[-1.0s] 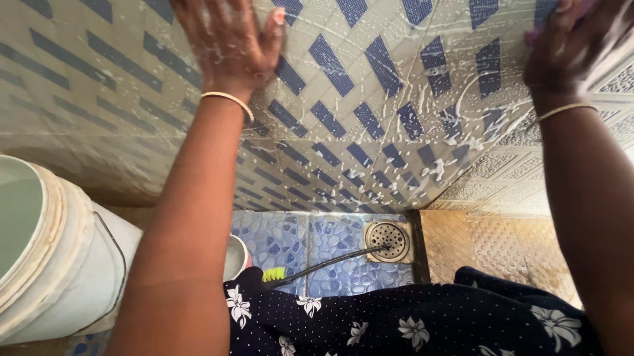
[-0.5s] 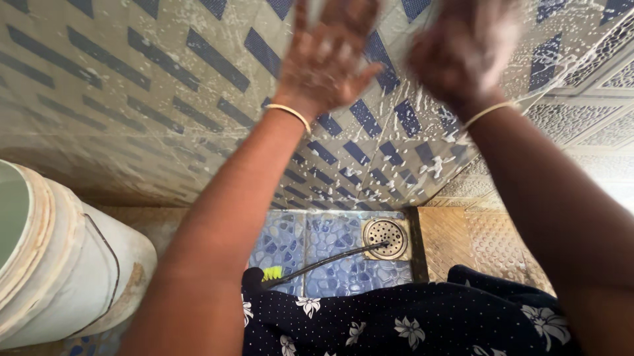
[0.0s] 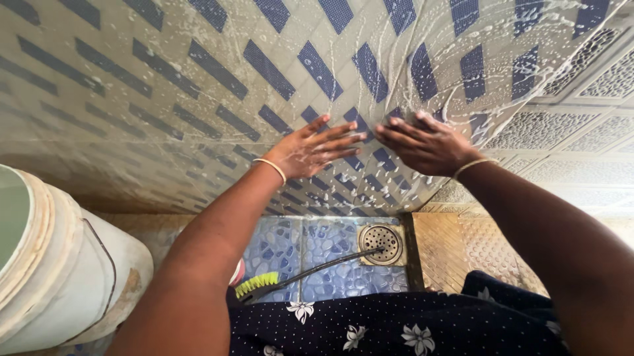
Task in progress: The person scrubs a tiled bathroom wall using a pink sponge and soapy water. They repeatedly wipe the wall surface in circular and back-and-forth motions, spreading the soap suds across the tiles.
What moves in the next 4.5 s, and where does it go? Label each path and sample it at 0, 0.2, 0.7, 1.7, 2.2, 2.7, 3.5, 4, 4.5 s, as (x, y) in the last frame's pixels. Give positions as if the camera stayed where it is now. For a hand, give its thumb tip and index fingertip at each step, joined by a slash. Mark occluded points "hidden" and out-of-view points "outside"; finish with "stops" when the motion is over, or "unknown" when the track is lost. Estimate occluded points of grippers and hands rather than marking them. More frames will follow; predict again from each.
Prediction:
left hand: (332, 161)/(363, 143) (322, 152)/(351, 134) (328, 31)/outside (318, 135)/(336, 89) unknown
right hand: (402, 152)/(379, 135) (436, 142)/(426, 124) (494, 20)/outside (460, 114)/(483, 94) unknown

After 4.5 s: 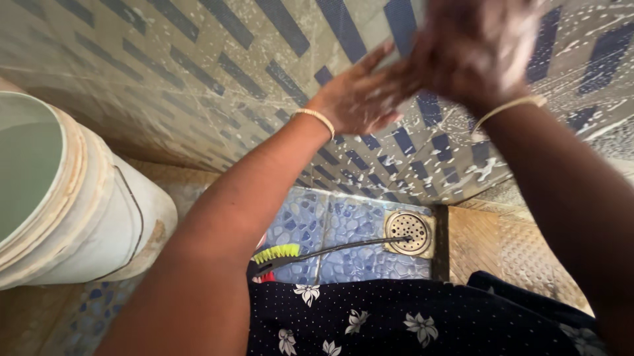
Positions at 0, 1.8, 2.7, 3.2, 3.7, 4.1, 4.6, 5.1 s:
pink sponge: hidden (449, 39) hidden hidden (397, 36) hidden hidden hidden
left hand: (402, 118)/(424, 83) (407, 98)/(421, 53) (377, 126)/(420, 97) unknown
right hand: (440, 16)/(446, 25) (441, 73)/(435, 42) (395, 149)/(367, 137) unknown

